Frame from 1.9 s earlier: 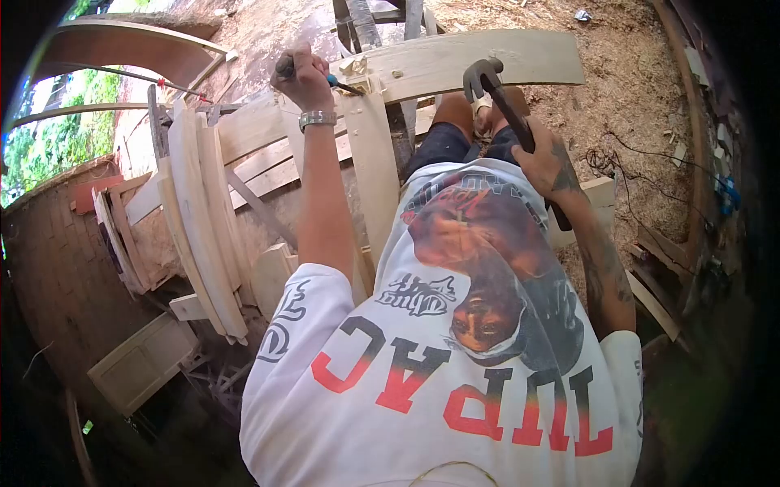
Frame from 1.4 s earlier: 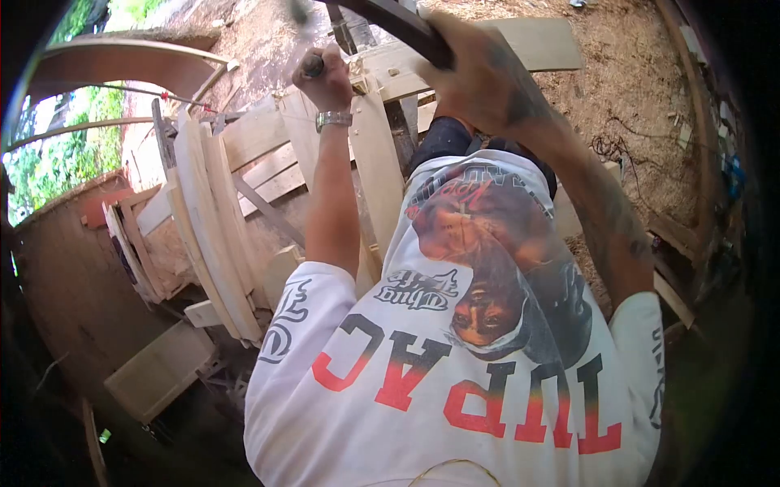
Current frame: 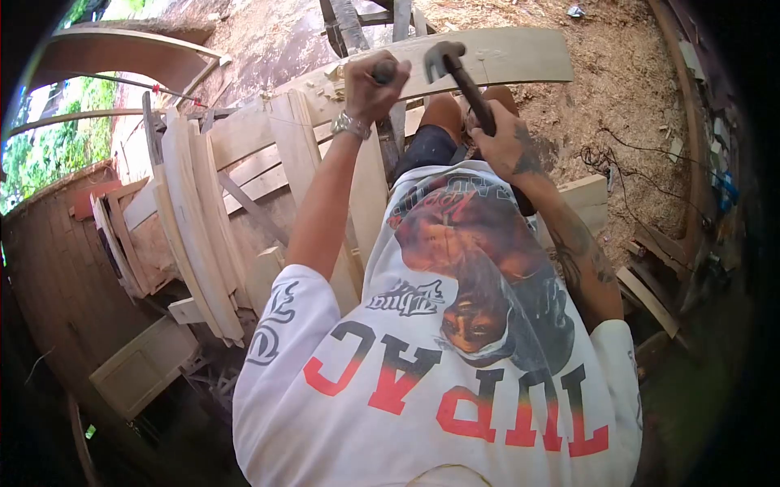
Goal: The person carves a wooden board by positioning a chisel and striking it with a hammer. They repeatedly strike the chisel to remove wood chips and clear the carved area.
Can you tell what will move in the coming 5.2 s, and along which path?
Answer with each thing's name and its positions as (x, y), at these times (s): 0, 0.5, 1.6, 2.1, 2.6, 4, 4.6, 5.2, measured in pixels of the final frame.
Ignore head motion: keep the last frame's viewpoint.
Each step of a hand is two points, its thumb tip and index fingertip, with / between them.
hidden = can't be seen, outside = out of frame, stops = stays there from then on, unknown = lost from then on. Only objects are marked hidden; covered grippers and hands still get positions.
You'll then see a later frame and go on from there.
claw hammer with dark handle: (470, 94) (527, 107) (500, 123) (466, 100) (449, 103) (332, 79) (339, 85) (486, 111)
chisel with blue handle: (383, 73) (326, 81) (313, 92) (308, 92) (313, 94) hidden hidden (316, 91)
left hand: (386, 56)/(382, 67) (309, 44)/(308, 64) (289, 61)/(293, 82) (288, 60)/(290, 83) (292, 61)/(296, 81) (311, 66)/(310, 75) (313, 70)/(311, 70) (297, 57)/(303, 78)
right hand: (480, 126)/(484, 114) (514, 128)/(519, 118) (504, 152)/(511, 134) (476, 133)/(481, 117) (456, 133)/(461, 112) (345, 87)/(348, 61) (375, 93)/(378, 77) (491, 135)/(498, 125)

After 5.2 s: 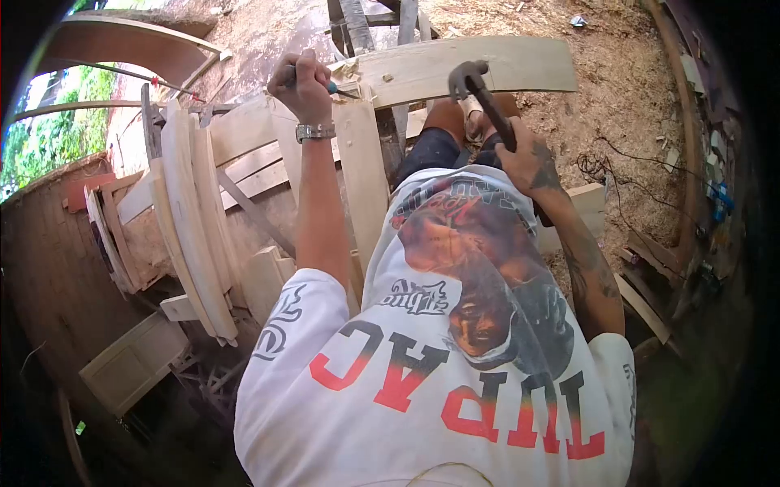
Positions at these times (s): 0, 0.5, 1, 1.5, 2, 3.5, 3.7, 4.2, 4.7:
claw hammer with dark handle: (495, 116) (405, 23) (378, 81) (490, 108) (494, 125) hidden (339, 83) (345, 89) (446, 82)
chisel with blue handle: (328, 86) (315, 68) (338, 89) (321, 85) (321, 92) hidden hidden hidden (357, 71)
left hand: (311, 51)/(316, 72) (320, 47)/(323, 64) (319, 56)/(326, 63) (300, 54)/(306, 71) (307, 71)/(311, 90) (301, 64)/(309, 71) (308, 62)/(316, 70) (315, 62)/(316, 68) (373, 57)/(369, 68)
right hand: (499, 139)/(506, 130) (423, 59)/(423, 32) (421, 102)/(417, 82) (499, 135)/(506, 128) (495, 151)/(503, 135) (260, 9)/outside (381, 92)/(376, 80) (377, 98)/(373, 82) (457, 111)/(464, 98)

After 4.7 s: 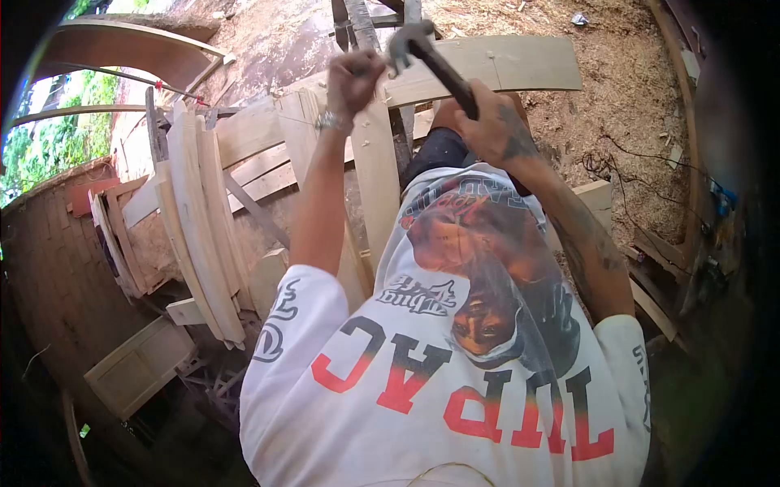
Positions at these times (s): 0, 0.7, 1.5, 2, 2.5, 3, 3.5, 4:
claw hammer with dark handle: (451, 79) (494, 103) (395, 65) (501, 105) (418, 64) (336, 72) (401, 46) (338, 13)
chisel with blue handle: (362, 71) (327, 89) (335, 87) (303, 91) (316, 87) (326, 91) (307, 91) (323, 87)
left hand: (377, 56)/(373, 67) (320, 52)/(319, 73) (311, 47)/(321, 64) (274, 61)/(277, 83) (305, 50)/(303, 70) (313, 61)/(315, 75) (280, 63)/(282, 81) (310, 51)/(309, 71)
right hand: (462, 109)/(468, 95) (490, 127)/(495, 120) (428, 95)/(431, 78) (501, 133)/(505, 125) (436, 96)/(435, 79) (368, 80)/(363, 65) (430, 80)/(431, 64) (352, 11)/outside

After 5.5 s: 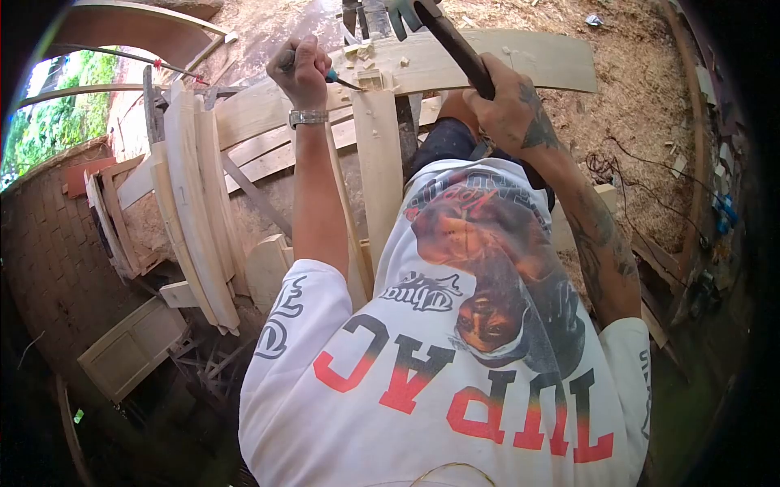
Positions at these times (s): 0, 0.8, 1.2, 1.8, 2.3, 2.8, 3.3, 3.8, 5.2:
claw hammer with dark handle: (461, 51) (365, 61) (485, 73) outside (471, 45) (516, 100) (513, 109) (515, 113) (380, 52)
chisel with blue handle: (329, 74) (351, 83) (318, 78) (338, 68) (316, 68) (315, 66) (351, 119) (393, 127) (359, 75)
pale wooden board with notched end: (379, 168) (379, 168) (379, 168) (379, 168) (379, 168) (379, 168) (381, 160) (383, 161) (398, 134)
left hand: (311, 37)/(312, 60) (341, 54)/(339, 59) (289, 48)/(289, 69) (350, 37)/(344, 51) (284, 38)/(289, 58) (339, 48)/(334, 59) (377, 115)/(362, 94) (417, 119)/(415, 97) (346, 45)/(349, 63)
right hand: (470, 86)/(481, 77) (407, 68)/(395, 52) (499, 103)/(508, 92) (435, 10)/outside (496, 83)/(498, 67) (518, 121)/(525, 114) (519, 120)/(527, 114) (521, 123)/(528, 117) (416, 51)/(408, 35)

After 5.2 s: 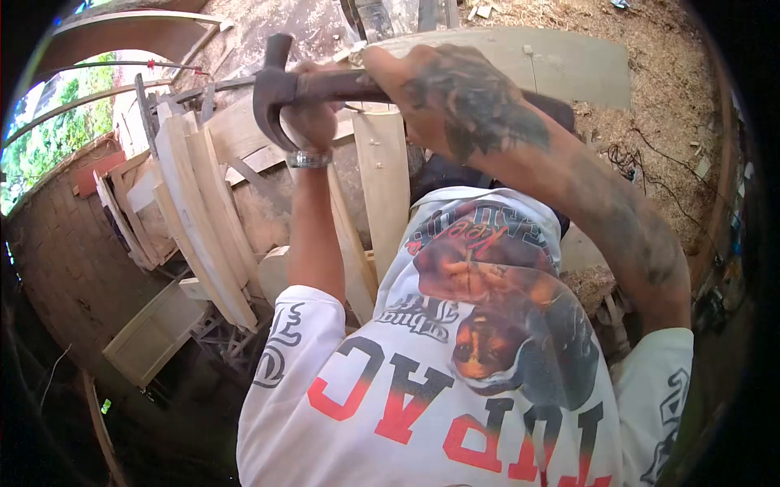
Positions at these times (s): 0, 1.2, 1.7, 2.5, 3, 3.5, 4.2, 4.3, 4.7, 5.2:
claw hammer with dark handle: (353, 85) (394, 62) (515, 77) (533, 79) (533, 79) (533, 79) (522, 82) (527, 94) (570, 167) (551, 155)
chisel with blue handle: (336, 105) (321, 98) (377, 195) (320, 166) (333, 190) (349, 168) (307, 120) (308, 115) (322, 107) (326, 100)
pale wooden board with notched end: (385, 185) (385, 185) (380, 185) (352, 209) (359, 208) (374, 198) (393, 190) stops
left hand: (316, 68)/(324, 91) (277, 66)/(293, 87) (410, 169)/(357, 153) (341, 165)/(332, 161) (367, 197)/(345, 182) (373, 171)/(358, 179) (258, 71)/(288, 98) (262, 64)/(290, 92) (294, 52)/(311, 78) (311, 45)/(316, 80)
right hand: (398, 84)/(384, 63) (439, 106)/(443, 79) (521, 98)/(531, 86) (578, 159)/(579, 152) (588, 169)/(588, 164) (578, 167)/(578, 161) (520, 99)/(539, 91) (527, 114)/(544, 109) (563, 177)/(566, 175) (544, 172)/(549, 168)

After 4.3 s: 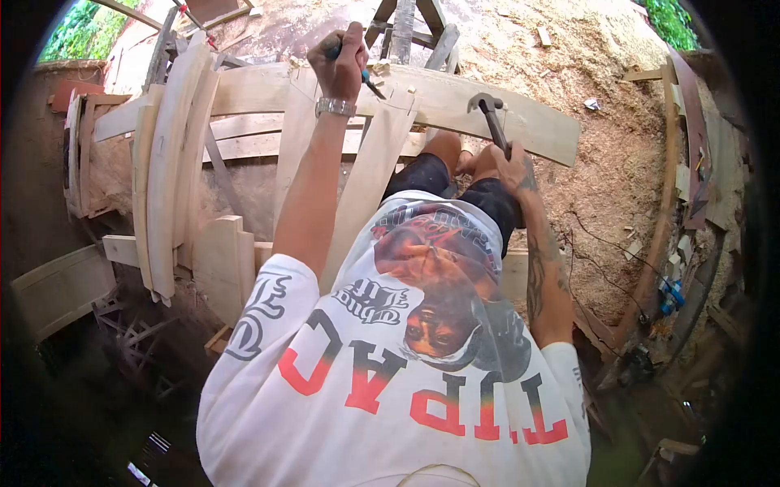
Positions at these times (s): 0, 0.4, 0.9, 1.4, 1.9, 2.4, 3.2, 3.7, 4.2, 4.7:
claw hammer with dark handle: (498, 135) (520, 193) (510, 173) (509, 162) (340, 62) (405, 76) (495, 121) (480, 112) (471, 106) (416, 70)
chisel with blue handle: (362, 74) (371, 76) (373, 74) (385, 83) (378, 85) (382, 87) (374, 77) (374, 77) (378, 79) (378, 82)
left hand: (357, 25)/(360, 54) (378, 30)/(376, 53) (386, 34)/(376, 57) (397, 44)/(389, 58) (377, 49)/(373, 64) (382, 54)/(377, 70) (371, 32)/(366, 53) (374, 32)/(367, 55) (383, 36)/(378, 56) (364, 28)/(362, 47)
right hand: (495, 147)/(507, 150) (514, 197)/(515, 201) (503, 182)/(506, 185) (440, 48)/(454, 39) (432, 69)/(438, 57) (438, 91)/(440, 75) (498, 144)/(502, 132) (477, 136)/(486, 119) (476, 114)/(477, 106) (445, 91)/(444, 76)

